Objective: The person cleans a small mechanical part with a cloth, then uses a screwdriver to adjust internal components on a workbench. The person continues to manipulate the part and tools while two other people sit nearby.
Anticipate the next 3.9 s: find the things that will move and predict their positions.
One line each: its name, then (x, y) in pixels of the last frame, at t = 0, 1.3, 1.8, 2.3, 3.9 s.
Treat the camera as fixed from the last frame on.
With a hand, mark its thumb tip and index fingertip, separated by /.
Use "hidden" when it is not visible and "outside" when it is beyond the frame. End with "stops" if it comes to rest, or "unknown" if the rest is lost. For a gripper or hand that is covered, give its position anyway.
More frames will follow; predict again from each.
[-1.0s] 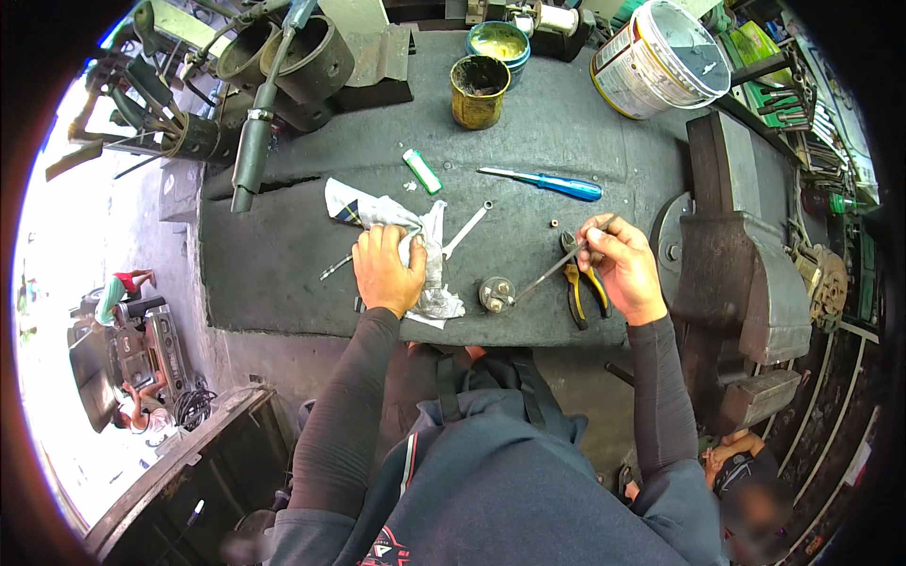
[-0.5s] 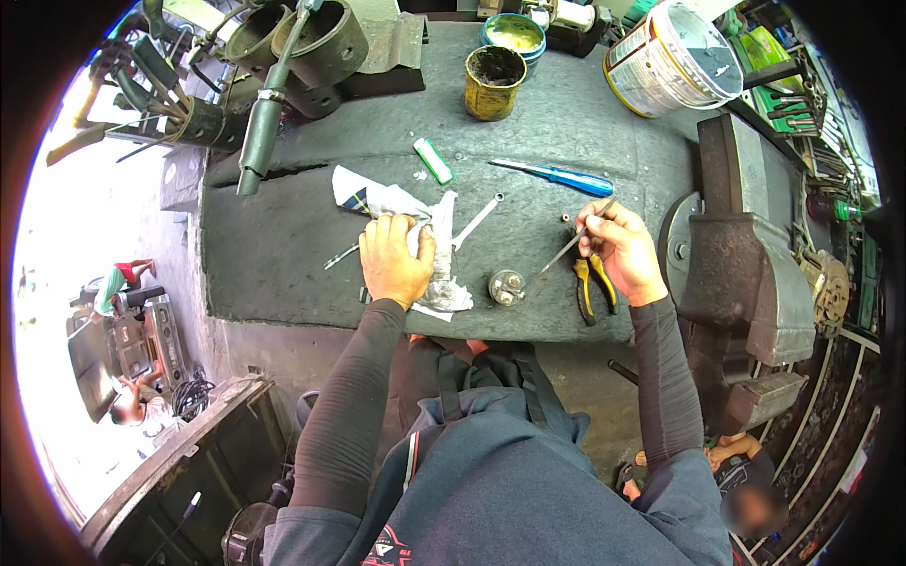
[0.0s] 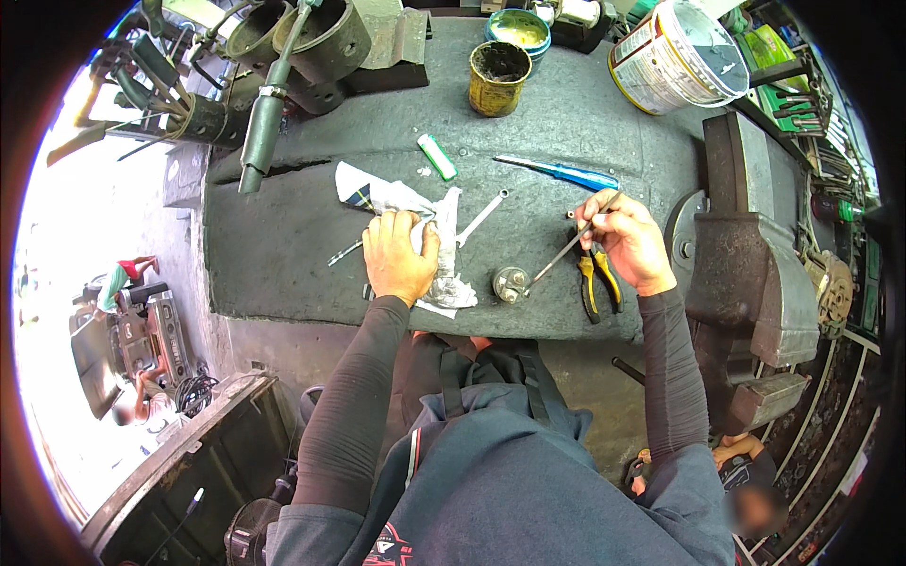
thin metal rod tool: (572, 242) (562, 236) (562, 236) (565, 237) (532, 57)
right hand: (597, 218)/(590, 215) (572, 200)/(577, 206) (574, 200)/(577, 208) (581, 201)/(581, 206) (538, 49)/(543, 46)

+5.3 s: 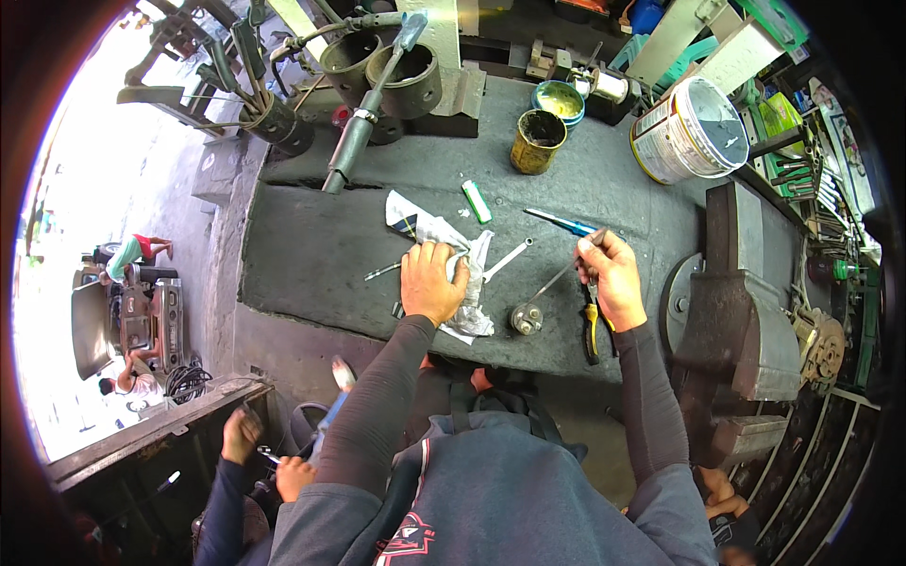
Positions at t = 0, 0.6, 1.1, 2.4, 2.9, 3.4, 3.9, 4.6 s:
thin metal rod tool: (565, 270) (554, 267) (559, 258) (588, 288) (582, 286) (580, 290) (654, 263) (579, 334)
right hand: (581, 241)/(583, 248) (565, 239)/(564, 242) (566, 238)/(562, 237) (604, 265)/(602, 266) (599, 266)/(596, 264) (604, 268)/(599, 266) (687, 257)/(685, 256) (656, 246)/(676, 231)

